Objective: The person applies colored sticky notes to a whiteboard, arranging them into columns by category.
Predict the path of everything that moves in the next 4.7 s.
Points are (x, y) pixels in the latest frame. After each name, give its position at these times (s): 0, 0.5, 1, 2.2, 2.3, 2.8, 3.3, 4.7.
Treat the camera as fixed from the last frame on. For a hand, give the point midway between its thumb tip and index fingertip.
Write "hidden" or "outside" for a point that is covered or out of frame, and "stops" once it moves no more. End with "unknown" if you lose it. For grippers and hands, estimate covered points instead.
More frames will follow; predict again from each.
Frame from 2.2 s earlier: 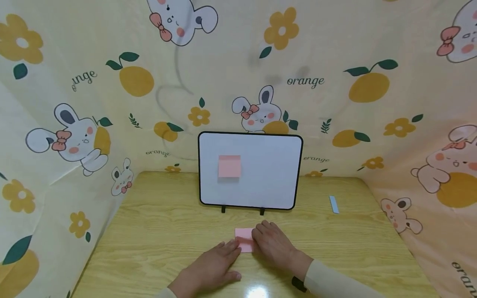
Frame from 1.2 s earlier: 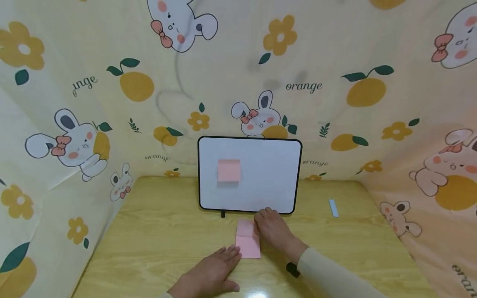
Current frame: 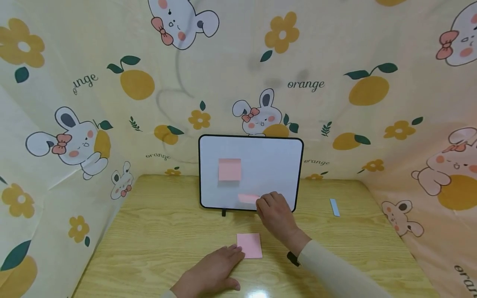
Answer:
pink square sticky note: (249, 199) (237, 195) (231, 193) stops
left hand: (247, 271) (247, 270) (247, 270) (247, 271) (247, 270) (247, 270) (247, 269) (230, 196)
right hand: (264, 204) (252, 202) (246, 199) (241, 197) (241, 196) (235, 198) (238, 200) (239, 201)

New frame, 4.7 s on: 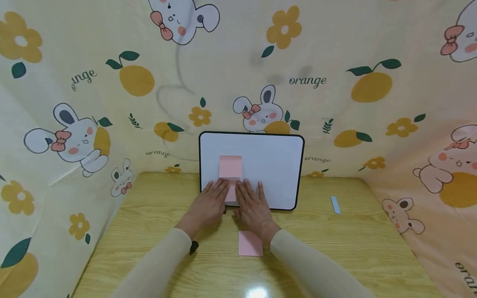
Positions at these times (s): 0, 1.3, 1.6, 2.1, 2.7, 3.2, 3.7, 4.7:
left hand: (231, 194) (226, 193) (224, 194) (225, 194) (231, 194) (227, 204) (232, 215) (257, 257)
right hand: (240, 199) (244, 197) (240, 195) (234, 195) (243, 199) (243, 204) (254, 210) (338, 213)

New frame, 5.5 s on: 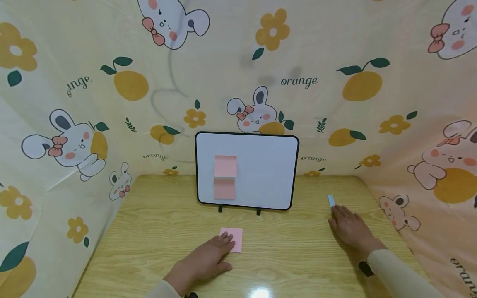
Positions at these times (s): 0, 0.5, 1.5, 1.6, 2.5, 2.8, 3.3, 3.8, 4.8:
pink sticky note pad: (231, 240) (227, 238) (226, 237) (226, 237) (221, 229) stops
narrow blue sticky note pad: (332, 203) (322, 210) (270, 230) (268, 232) (260, 237) (258, 238) (255, 239) stops
left hand: (238, 254) (235, 251) (234, 251) (234, 251) (240, 247) (252, 247) (256, 249) unknown
right hand: (334, 213) (324, 222) (276, 245) (273, 248) (264, 251) (261, 253) (259, 255) (260, 250) (261, 252)

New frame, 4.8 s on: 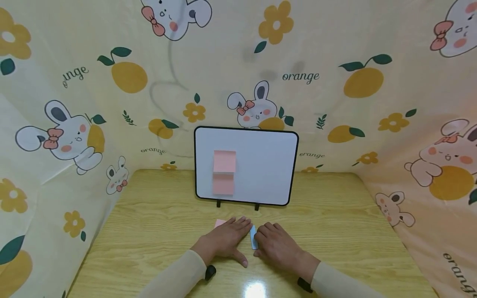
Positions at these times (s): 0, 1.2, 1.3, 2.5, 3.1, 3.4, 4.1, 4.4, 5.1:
narrow blue sticky note: (254, 236) (253, 234) (254, 234) (254, 232) (255, 231) (255, 230) (259, 195) (267, 167) (266, 160)
right hand: (260, 247) (263, 241) (263, 240) (262, 236) (263, 236) (263, 227) (267, 197) (277, 173) (275, 164)

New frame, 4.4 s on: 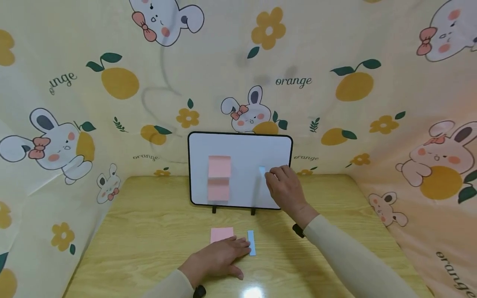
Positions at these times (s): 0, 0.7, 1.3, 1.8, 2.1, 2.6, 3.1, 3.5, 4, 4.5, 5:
right hand: (272, 177) (270, 168) (266, 167) (265, 179) (265, 180) (265, 182) stops

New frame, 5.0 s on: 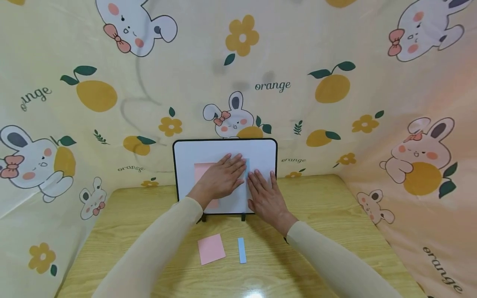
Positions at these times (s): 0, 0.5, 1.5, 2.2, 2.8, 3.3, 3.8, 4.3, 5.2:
right hand: (253, 190) (253, 193) (257, 214) (247, 250) (246, 256) (246, 258) (249, 255) (249, 249) (249, 249)

